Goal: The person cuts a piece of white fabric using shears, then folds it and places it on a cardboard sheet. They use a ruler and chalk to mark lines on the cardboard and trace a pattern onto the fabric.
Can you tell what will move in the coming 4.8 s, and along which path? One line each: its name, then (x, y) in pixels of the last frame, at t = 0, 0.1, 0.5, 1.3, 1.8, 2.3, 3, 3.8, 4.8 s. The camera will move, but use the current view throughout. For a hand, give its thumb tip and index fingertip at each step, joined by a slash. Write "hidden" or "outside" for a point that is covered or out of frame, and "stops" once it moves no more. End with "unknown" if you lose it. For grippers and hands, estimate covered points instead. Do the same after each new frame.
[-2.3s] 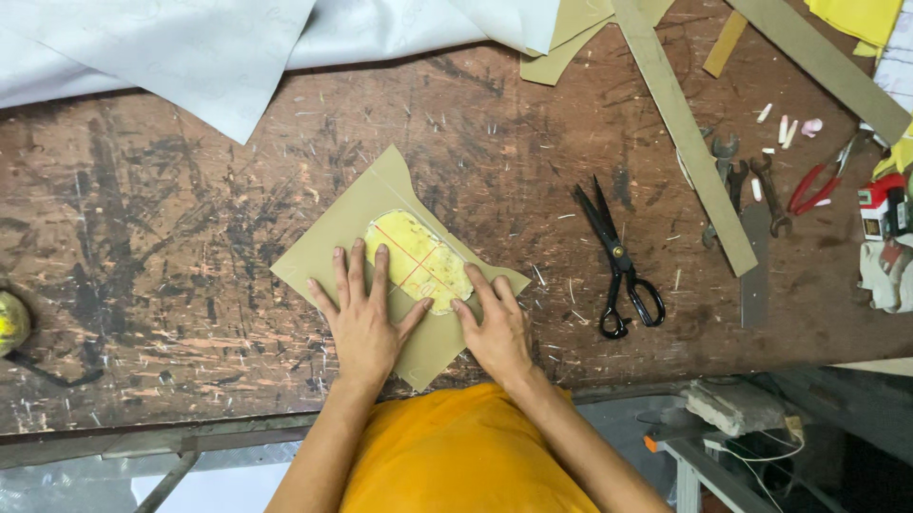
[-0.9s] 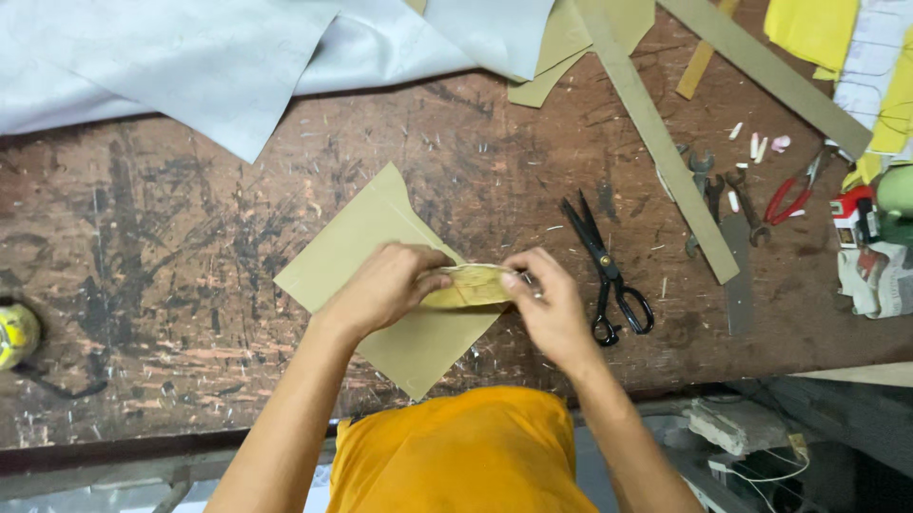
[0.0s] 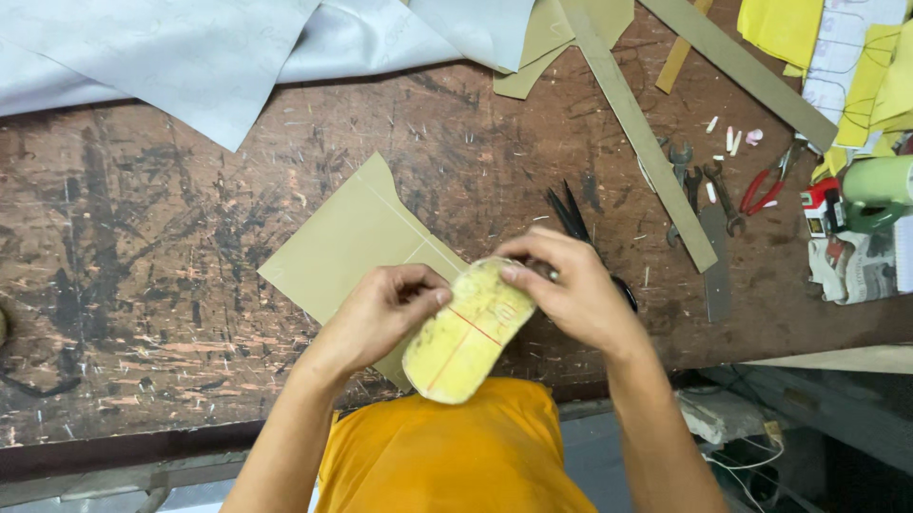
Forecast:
yellow oval pattern template with red cross lines: (469, 329) (452, 297) (411, 289) (403, 264) (405, 262) (405, 263) (410, 262) stops
small white chalk piece: hidden hidden hidden hidden hidden hidden hidden (458, 228) (391, 220)
left hand: (443, 300)/(445, 303) (419, 275)/(423, 274) (378, 297)/(373, 293) (408, 306)/(367, 256) (412, 305)/(369, 256) (412, 303)/(366, 253) (430, 314)/(399, 243) (438, 319)/(406, 239) (455, 315)/(420, 235)
right hand: (509, 277)/(502, 261) (510, 246)/(508, 222) (446, 283)/(441, 266) (451, 289)/(443, 263) (448, 288)/(445, 260) (448, 290)/(444, 262) (463, 280)/(456, 251) (465, 229)/(454, 222) (398, 215)/(392, 209)

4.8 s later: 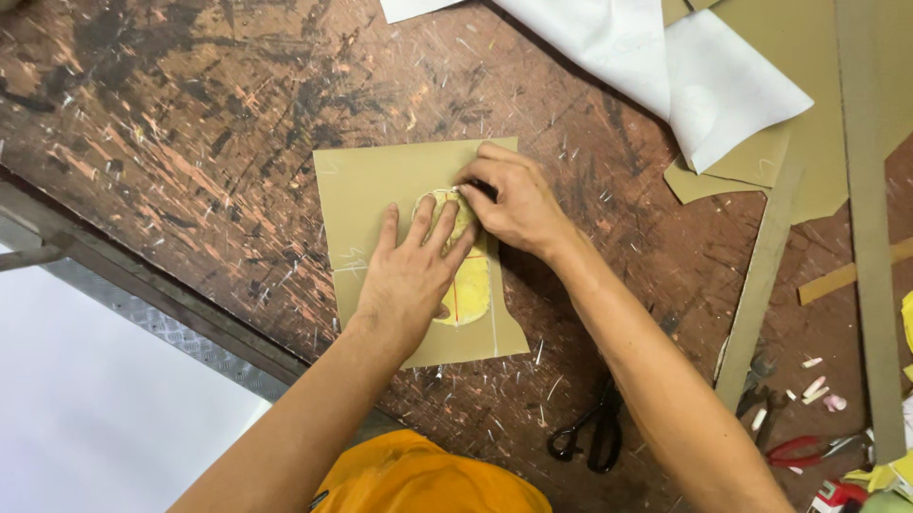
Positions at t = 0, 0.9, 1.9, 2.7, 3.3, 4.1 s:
small white chalk piece: (455, 188) (480, 196) (490, 232) (495, 273) (488, 245) (480, 309)
left hand: (438, 316)/(468, 223) (434, 313)/(474, 218) (436, 310)/(475, 216) (430, 293)/(473, 254) (440, 291)/(479, 263) (444, 285)/(483, 269)
right hand: (465, 188)/(464, 179) (490, 197)/(487, 187) (495, 238)/(495, 229) (505, 280)/(503, 266) (496, 254)/(496, 246) (489, 319)/(490, 309)

